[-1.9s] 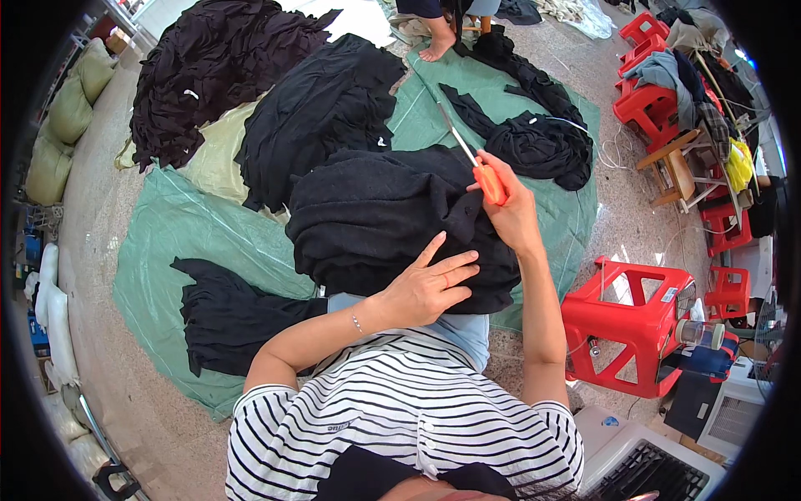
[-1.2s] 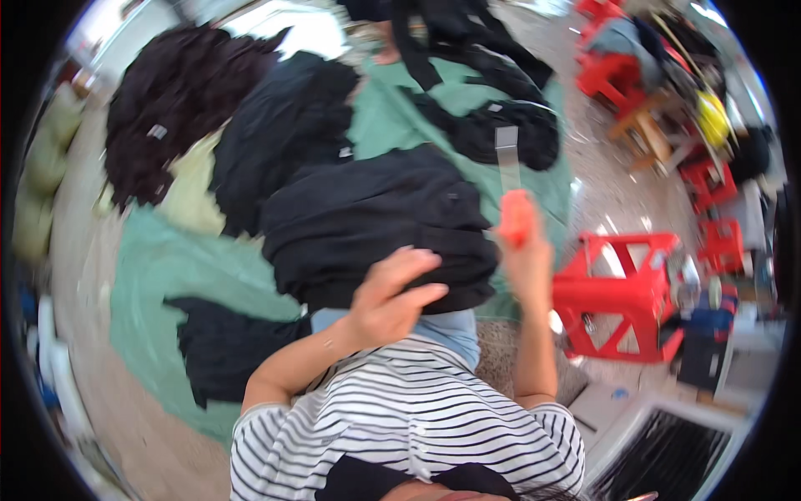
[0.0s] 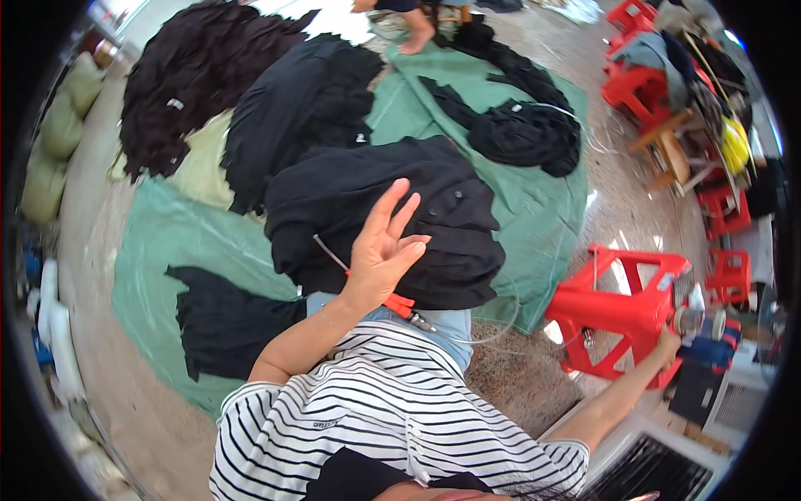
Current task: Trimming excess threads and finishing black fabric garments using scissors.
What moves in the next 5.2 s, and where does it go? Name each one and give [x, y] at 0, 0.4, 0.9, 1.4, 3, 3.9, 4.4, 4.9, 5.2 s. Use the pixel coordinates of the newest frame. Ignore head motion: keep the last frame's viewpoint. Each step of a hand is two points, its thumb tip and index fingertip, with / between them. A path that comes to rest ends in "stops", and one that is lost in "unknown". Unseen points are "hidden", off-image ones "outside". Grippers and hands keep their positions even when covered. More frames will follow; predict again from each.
small black thread snips: [671, 324] [583, 270] [355, 283] [324, 329] hidden [371, 299] [368, 298] [387, 295] [380, 300]
left hand: [420, 248]/[400, 184] [389, 255]/[367, 197] [362, 270]/[328, 212] [369, 249]/[316, 192] [377, 290]/[360, 227] [372, 292]/[363, 237] [372, 292]/[360, 235] [372, 290]/[342, 234] [375, 292]/[352, 250]
right hand: [663, 322]/[665, 338] [585, 276]/[583, 273] [402, 279]/[388, 307] [401, 243]/[391, 272] unknown

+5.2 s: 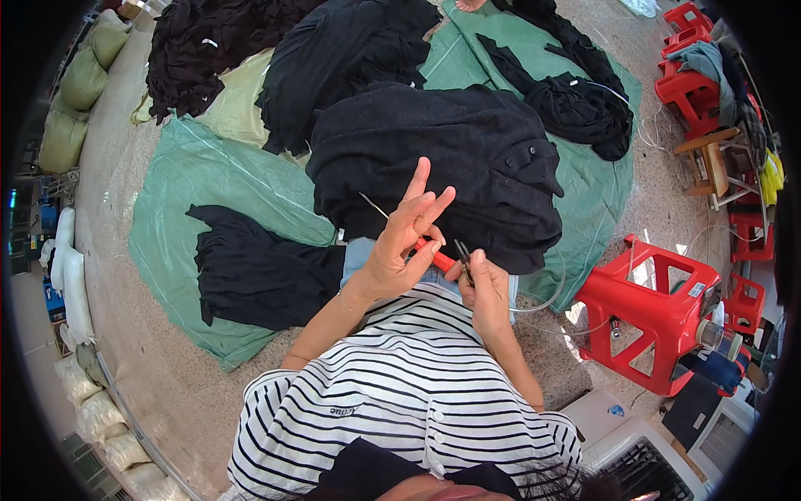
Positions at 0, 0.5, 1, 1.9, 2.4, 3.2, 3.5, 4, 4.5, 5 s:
orange air blow gun: [439, 258] [439, 258] [439, 258] [439, 258] [439, 258] [439, 258] [439, 258] [439, 258] [439, 258] [415, 239]
small black thread snips: [463, 256] [451, 257] [452, 256] [453, 257] [482, 250] [484, 246] [594, 243] hidden hidden hidden
left hand: [438, 245]/[431, 194] [439, 246]/[429, 185] [438, 246]/[437, 186] [438, 246]/[449, 198] [437, 241]/[420, 179] [426, 237]/[402, 159] [418, 229]/[421, 180] [420, 221]/[427, 168] [340, 168]/[345, 152] [358, 197]/[356, 182]
right hand: [479, 249]/[453, 279] [462, 255]/[452, 288] [464, 253]/[453, 286] [458, 254]/[457, 283] [495, 246]/[472, 277] [489, 251]/[471, 267] [592, 254]/[600, 243] [690, 328]/[694, 328] [605, 281]/[609, 271] [434, 264]/[433, 219]

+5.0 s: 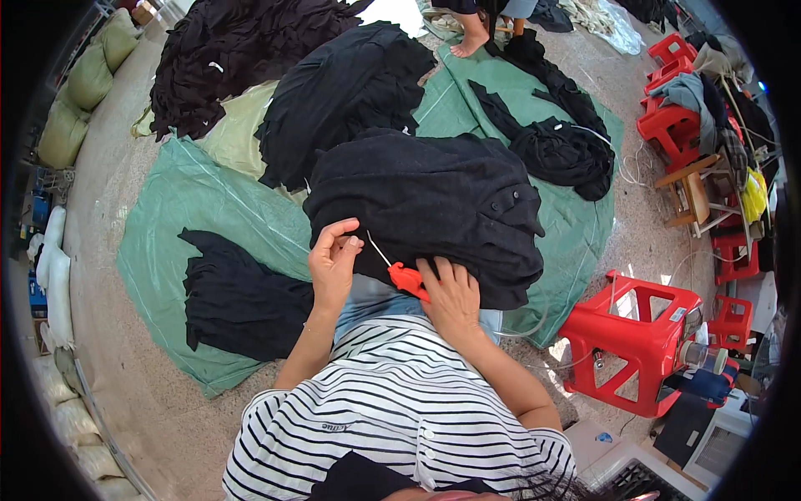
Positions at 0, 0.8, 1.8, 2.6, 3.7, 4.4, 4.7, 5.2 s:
orange air blow gun: [407, 279] [570, 246] [535, 310] [557, 294] [551, 309] [535, 321] [559, 328] [552, 326]
black buttoned garment: [425, 210] [443, 204] [423, 220] [427, 223] [433, 229] [434, 224] stops
left hand: [356, 237]/[355, 223] [395, 237]/[375, 193] [478, 219]/[485, 213] [509, 201]/[518, 192] [499, 215]/[503, 211] [467, 237]/[493, 219] [493, 231]/[507, 222] [496, 236]/[513, 225]
right hand: [423, 304]/[424, 261] [550, 255]/[555, 245] [516, 317]/[533, 312] [535, 297]/[549, 299] [527, 312]/[543, 317] [516, 325]/[531, 330] [535, 329]/[548, 332] [532, 330]/[546, 341]

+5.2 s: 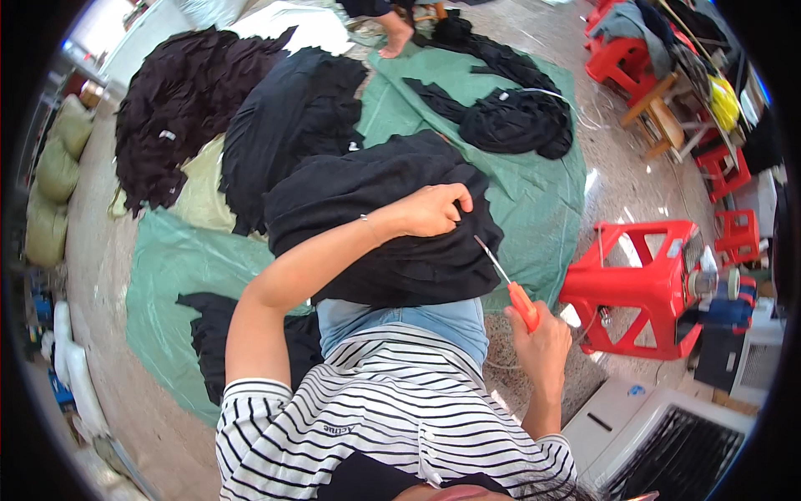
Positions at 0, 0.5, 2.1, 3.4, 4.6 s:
orange air blow gun: [522, 304] hidden [535, 177] [521, 227] [664, 226]
black buttoned garment: [386, 232] [324, 247] [116, 387] [228, 324] [228, 324]
black buttoned garment: hidden hidden [384, 227] [392, 232] [399, 142]
left hand: [449, 228]/[463, 212] [490, 175]/[502, 160] [91, 413]/[99, 412] [316, 278]/[325, 257] [244, 115]/[230, 89]
right hand: [508, 311]/[528, 319] [102, 208]/[112, 195] [506, 171]/[517, 154] [505, 224]/[518, 212] [634, 206]/[666, 197]

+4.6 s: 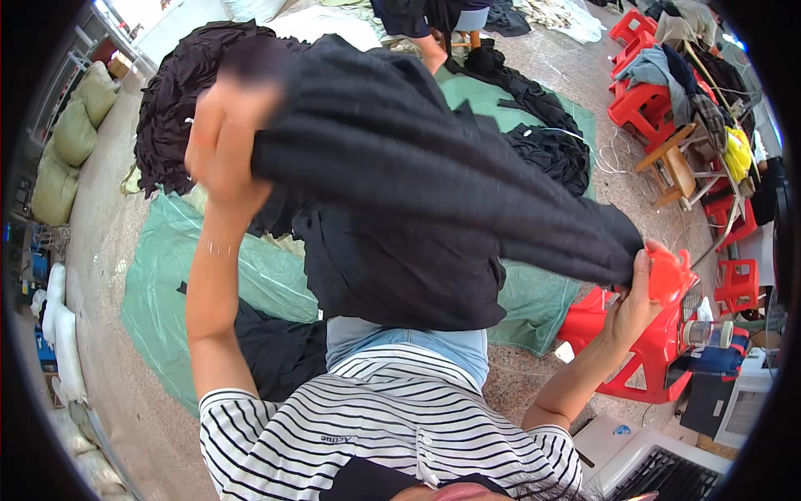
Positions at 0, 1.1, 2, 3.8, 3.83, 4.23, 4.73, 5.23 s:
orange air blow gun: [667, 273] [493, 329] [507, 303] [541, 342] [553, 342] [576, 339] [571, 329] [565, 281]
black buttoned garment: [432, 169] [404, 270] [399, 270] [406, 275] [406, 275] [404, 255] [398, 264] [229, 240]
left hand: [291, 122]/[283, 93] [430, 249]/[436, 243] [449, 221]/[456, 213] [467, 234]/[454, 231] [472, 219]/[457, 216] [523, 293]/[524, 281] [497, 331]/[503, 322] [79, 243]/[59, 238]
right hand: [642, 253]/[673, 246] [479, 333]/[500, 336] [494, 304]/[513, 311] [524, 341]/[534, 350] [541, 337]/[548, 348] [567, 332]/[570, 338] [561, 325]/[569, 315] [550, 279]/[564, 268]

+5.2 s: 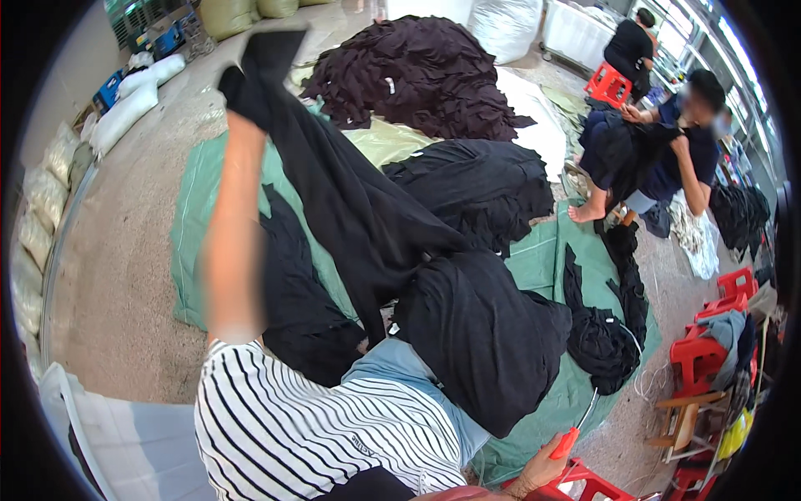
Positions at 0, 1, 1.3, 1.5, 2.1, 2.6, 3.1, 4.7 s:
orange air blow gun: [566, 443] [554, 425] [540, 441] [532, 443] [552, 392] [628, 458] [661, 462] [510, 421]
black buttoned garment: [350, 200] [444, 154] [467, 195] stops
black buttoned garment: [482, 332] [482, 332] [482, 332] [482, 346] [477, 334] [498, 341] [561, 332] [467, 319]
left hand: [258, 69]/[247, 43] [394, 326]/[397, 313] [508, 327]/[526, 310] [513, 317]/[517, 315] [442, 365]/[494, 341] [478, 388]/[506, 367] [537, 224]/[562, 217] [519, 349]/[524, 347]
right hand: [559, 434]/[571, 434] [545, 418]/[550, 422] [536, 434]/[542, 436] [527, 436]/[535, 438] [536, 397]/[556, 378] [612, 453]/[638, 445] [653, 449]/[675, 446] [496, 420]/[511, 410]

